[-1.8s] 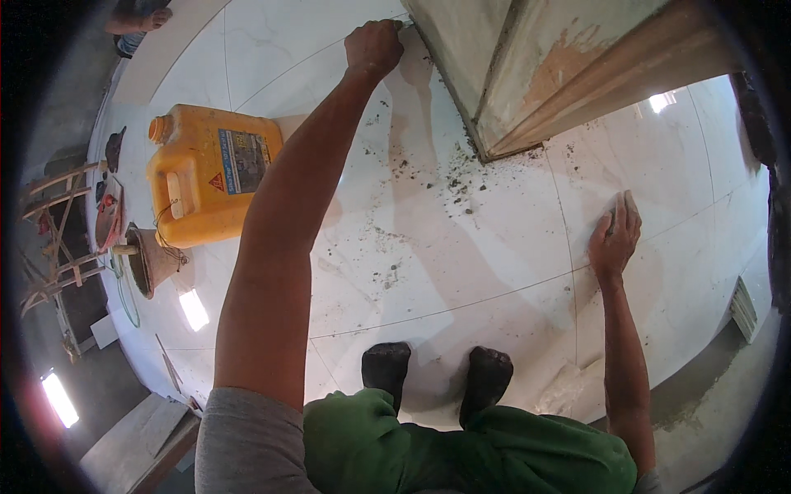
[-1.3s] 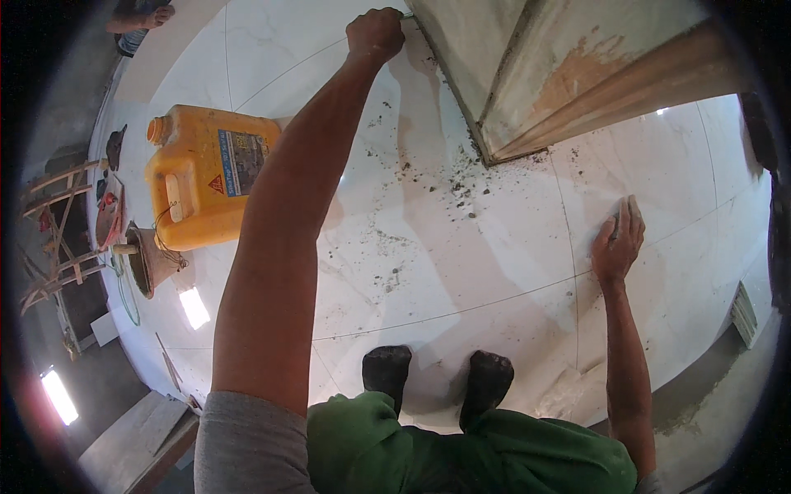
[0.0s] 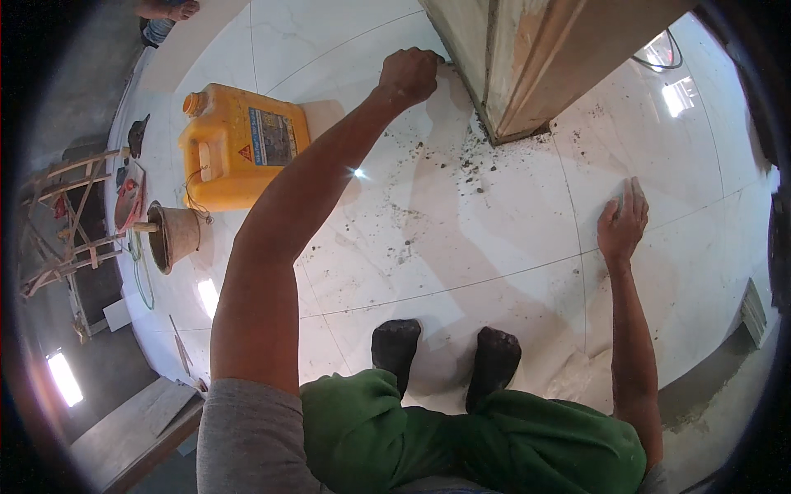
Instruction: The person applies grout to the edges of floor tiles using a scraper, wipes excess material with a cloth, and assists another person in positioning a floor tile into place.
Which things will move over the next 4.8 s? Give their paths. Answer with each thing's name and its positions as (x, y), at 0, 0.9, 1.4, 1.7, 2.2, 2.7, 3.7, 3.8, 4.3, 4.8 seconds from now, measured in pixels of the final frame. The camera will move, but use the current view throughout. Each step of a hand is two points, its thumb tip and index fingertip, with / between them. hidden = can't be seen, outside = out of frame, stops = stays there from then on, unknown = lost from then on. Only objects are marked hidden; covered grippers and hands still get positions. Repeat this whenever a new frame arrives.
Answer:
flat rectangular scraper: (440, 59) (480, 136) (460, 112) (479, 147) (466, 127) (485, 152) (496, 260) (485, 232) (500, 215) (539, 216)
small grey cloth: hidden (619, 204) (618, 203) (618, 203) (617, 202) (615, 202) (622, 196) (594, 205) (524, 241) (553, 237)
left hand: (422, 73)/(436, 64) (457, 150)/(456, 147) (443, 133)/(461, 118) (451, 156)/(473, 143) (441, 144)/(457, 130) (462, 166)/(482, 154) (479, 254)/(483, 248) (476, 237)/(479, 224) (517, 228)/(497, 231) (446, 194)/(444, 200)

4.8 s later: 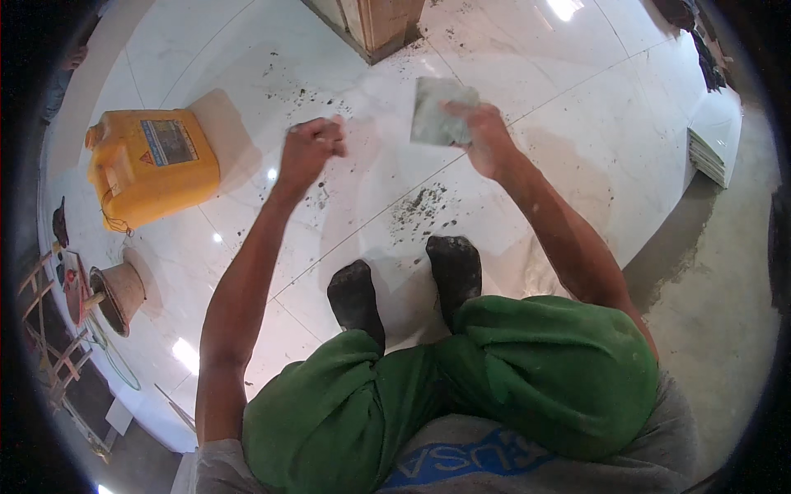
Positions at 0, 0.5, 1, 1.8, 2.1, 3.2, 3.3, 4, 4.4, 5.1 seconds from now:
flat rectangular scraper: (438, 111) (410, 68) (394, 74) (384, 102) (365, 98) (341, 82) (337, 77) (400, 98) (446, 46) (425, 44)
small grey cloth: (460, 126) (424, 79) (407, 86) (395, 122) (376, 118) (350, 102) (345, 96) (411, 120) (451, 66) (423, 63)
left hand: (340, 123)/(342, 133) (330, 140)/(303, 107) (319, 138)/(298, 110) (305, 136)/(295, 110) (307, 135)/(297, 110) (308, 136)/(296, 111) (307, 136)/(296, 111) (291, 134)/(281, 113) (293, 135)/(283, 113) (286, 138)/(275, 116)
right hand: (446, 106)/(440, 101) (420, 59)/(417, 58) (408, 65)/(408, 64) (393, 101)/(387, 107) (376, 95)/(369, 98) (349, 79)/(345, 80) (345, 74)/(341, 74) (407, 101)/(405, 96) (448, 55)/(446, 53) (419, 58)/(423, 54)

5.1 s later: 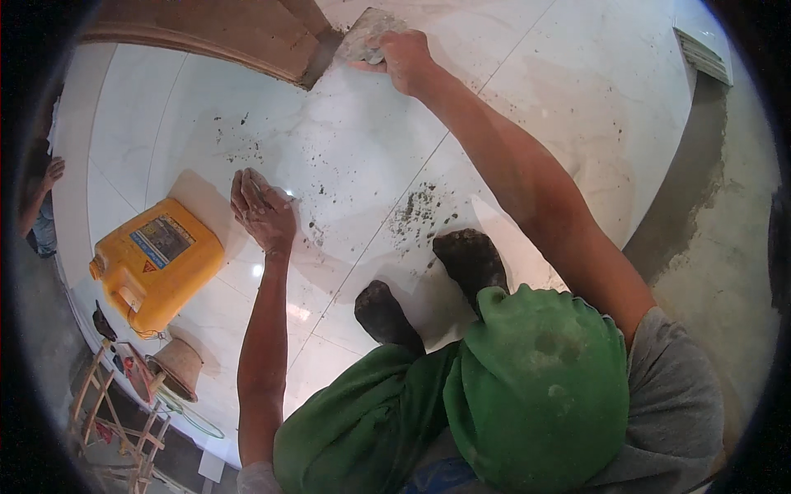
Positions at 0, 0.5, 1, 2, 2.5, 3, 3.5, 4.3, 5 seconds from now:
flat rectangular scraper: (368, 35) (359, 27) (374, 35) (372, 20) (343, 48) (329, 52) (311, 31) (383, 147) (360, 194)
small grey cloth: (374, 54) (374, 48) (373, 60) (381, 50) (356, 74) (343, 81) (330, 53) (405, 163) (375, 170)
left hand: (269, 185)/(251, 169) (261, 188)/(243, 173) (267, 185)/(249, 169) (267, 188)/(249, 172) (271, 185)/(252, 168) (272, 181)/(255, 165) (281, 179)/(262, 162) (278, 183)/(262, 165) (334, 163)/(338, 173)
right hand: (369, 51)/(371, 46) (376, 33)/(374, 30) (371, 48)/(400, 52) (379, 30)/(365, 36) (346, 52)/(338, 55) (331, 54)/(327, 58) (319, 31)/(307, 30) (392, 149)/(390, 147) (361, 189)/(362, 189)

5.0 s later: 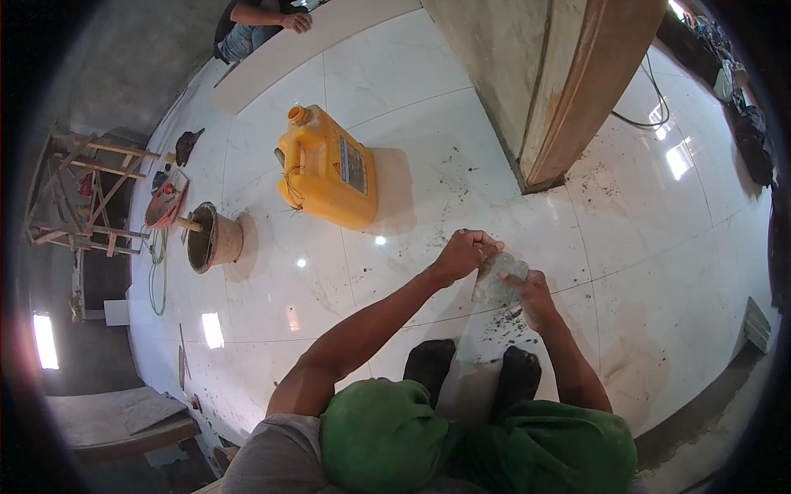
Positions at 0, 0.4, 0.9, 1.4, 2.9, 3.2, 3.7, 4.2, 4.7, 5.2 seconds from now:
flat rectangular scraper: (497, 278) (503, 270) (557, 245) (581, 203) (499, 233) (483, 271) (524, 230) (527, 203) (478, 234) (480, 235)
small grey cloth: (518, 272) (525, 264) (578, 249) (592, 205) hidden hidden hidden hidden (489, 243) (543, 257)
left hand: (501, 246)/(495, 254) (496, 243)/(495, 252) (470, 286)/(475, 284) (448, 248)/(444, 222) (447, 243)/(445, 218) (438, 234)/(439, 218) (445, 240)/(439, 221) (455, 253)/(452, 223) (444, 245)/(441, 218) (491, 243)/(489, 241)
right hand: (502, 275)/(499, 277) (513, 263)/(507, 259) (566, 244)/(565, 240) (585, 216)/(584, 212) (503, 246)/(501, 237) (493, 283)/(492, 275) (527, 243)/(527, 236) (529, 221)/(531, 215) (485, 245)/(489, 246) (467, 274)/(476, 254)

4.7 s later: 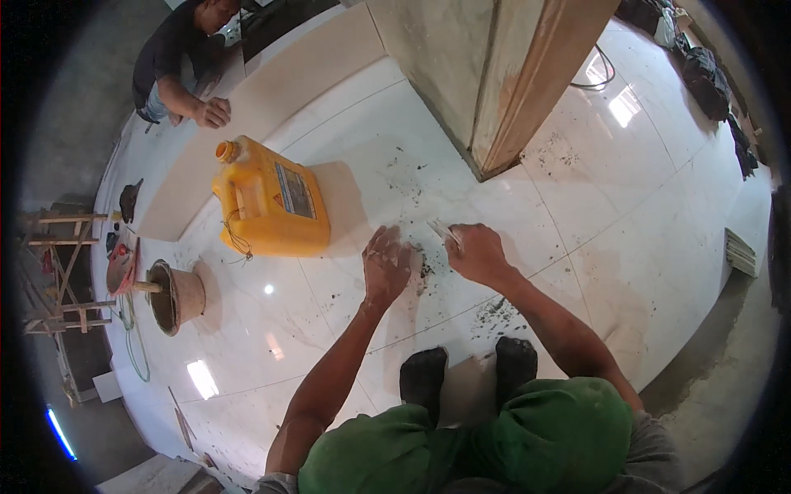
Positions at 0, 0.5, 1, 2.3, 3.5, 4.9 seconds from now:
flat rectangular scraper: (442, 232) (445, 235) (449, 193) (412, 149) (452, 94) (426, 96)
small grey cloth: (456, 240) (515, 241) (564, 242) (564, 247) (558, 225) (552, 225)
left hand: (408, 250)/(400, 224) (459, 242)/(456, 238) (453, 194)/(453, 200) (420, 151)/(419, 153) (461, 104)/(460, 103) (447, 112)/(447, 115)
right hand: (452, 243)/(456, 242) (441, 279)/(445, 255) (554, 236)/(561, 225) (563, 237)/(566, 225) (555, 221)/(558, 205) (551, 222)/(553, 205)

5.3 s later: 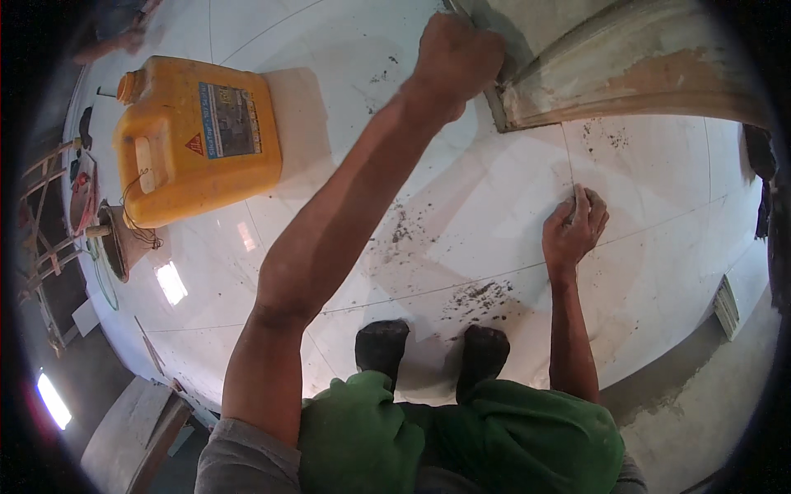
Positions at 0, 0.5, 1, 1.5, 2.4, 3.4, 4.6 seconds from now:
flat rectangular scraper: (460, 10) (464, 17) outside outside (432, 27) outside (446, 39)
left hand: (493, 65)/(490, 68) (501, 66)/(492, 67) outside outside (425, 35)/(428, 28) outside (445, 62)/(447, 60)

